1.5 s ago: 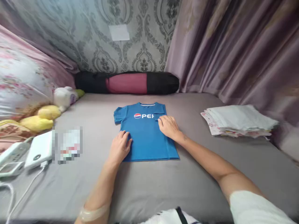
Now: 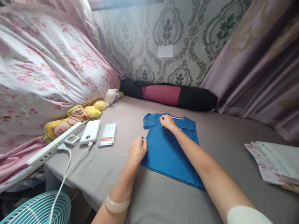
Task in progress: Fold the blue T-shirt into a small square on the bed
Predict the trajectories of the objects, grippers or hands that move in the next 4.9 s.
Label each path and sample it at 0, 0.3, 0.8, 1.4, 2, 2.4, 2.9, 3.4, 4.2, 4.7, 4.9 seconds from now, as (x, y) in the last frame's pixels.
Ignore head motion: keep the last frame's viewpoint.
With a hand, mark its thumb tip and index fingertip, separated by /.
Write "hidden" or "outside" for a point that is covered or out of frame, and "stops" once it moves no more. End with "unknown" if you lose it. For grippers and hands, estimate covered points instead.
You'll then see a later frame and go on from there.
blue T-shirt: (169, 147) (170, 145) (170, 145) (175, 149) stops
left hand: (145, 140)/(144, 139) (145, 140)/(144, 143) (146, 143)/(146, 144) (154, 144)/(153, 145) (161, 145)/(159, 150) (160, 150)/(162, 144) (165, 154)/(162, 142) (166, 153)/(161, 142) (164, 150)/(161, 142) (154, 140)/(154, 138) (151, 139)/(152, 137)
right hand: (162, 119)/(159, 121) (143, 119)/(145, 119) (150, 118)/(149, 118) (168, 121)/(167, 121) (173, 126)/(174, 126) (178, 122)/(176, 121) (157, 120)/(160, 116) (157, 118)/(161, 114) (160, 121)/(161, 117) (178, 120)/(179, 122) (177, 121)/(177, 123)

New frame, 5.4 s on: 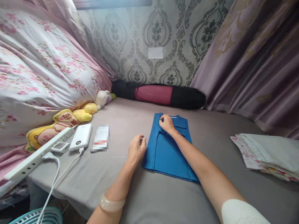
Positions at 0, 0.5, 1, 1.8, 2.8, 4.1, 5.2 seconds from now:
blue T-shirt: (171, 146) (171, 146) (170, 145) (170, 145) (170, 143) (172, 144) (172, 140)
left hand: (145, 138)/(145, 137) (145, 138)/(145, 137) (146, 139)/(146, 138) (145, 139)/(146, 138) (140, 136)/(142, 135) (151, 152)/(146, 149) unknown
right hand: (162, 120)/(160, 119) (158, 119)/(157, 118) (152, 120)/(155, 116) (154, 117)/(155, 114) (147, 137)/(150, 129) (196, 159)/(194, 162) (195, 166)/(197, 171)

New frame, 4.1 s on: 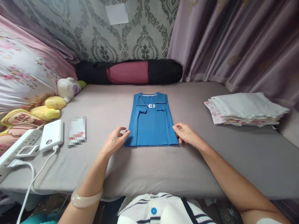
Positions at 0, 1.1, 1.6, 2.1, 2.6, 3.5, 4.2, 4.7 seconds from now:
blue T-shirt: (151, 119) (151, 115) stops
right hand: (173, 127)/(173, 130) (172, 132)/(175, 136) (173, 127)/(174, 126) (161, 133)/(157, 124) (158, 137)/(152, 129) (162, 131)/(158, 122) (167, 129)/(166, 118) (166, 132)/(163, 128)

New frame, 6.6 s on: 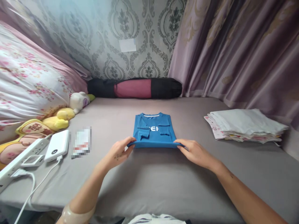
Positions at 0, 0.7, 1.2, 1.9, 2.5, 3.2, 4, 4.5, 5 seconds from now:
blue T-shirt: (154, 131) (153, 125) stops
left hand: (133, 146)/(137, 143) (137, 116)/(138, 117) (138, 113)/(138, 115) (147, 116)/(144, 114) (152, 122)/(149, 117) (152, 119)/(151, 115) (146, 118)/(141, 114) (144, 119)/(140, 114) (144, 123)/(139, 117)
right hand: (180, 146)/(173, 144) (169, 116)/(169, 118) (167, 113)/(169, 114) (161, 113)/(162, 112) (154, 122)/(153, 116) (154, 120)/(152, 115) (161, 118)/(163, 113) (162, 119)/(164, 113) unknown

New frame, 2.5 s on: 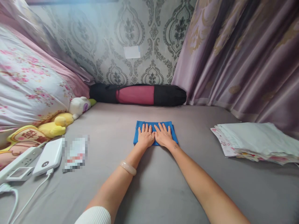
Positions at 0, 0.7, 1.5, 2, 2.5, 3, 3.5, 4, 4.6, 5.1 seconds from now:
left hand: (154, 132)/(151, 126) (154, 129)/(153, 123) (148, 127)/(143, 122) (146, 128)/(141, 123) (145, 133)/(140, 126) (153, 137)/(149, 130) (153, 132)/(150, 131) (153, 130)/(152, 124) (150, 128)/(148, 123) (149, 128)/(146, 123)
right hand: (156, 132)/(155, 126) (156, 130)/(154, 124) (163, 128)/(166, 122) (165, 129)/(167, 123) unknown

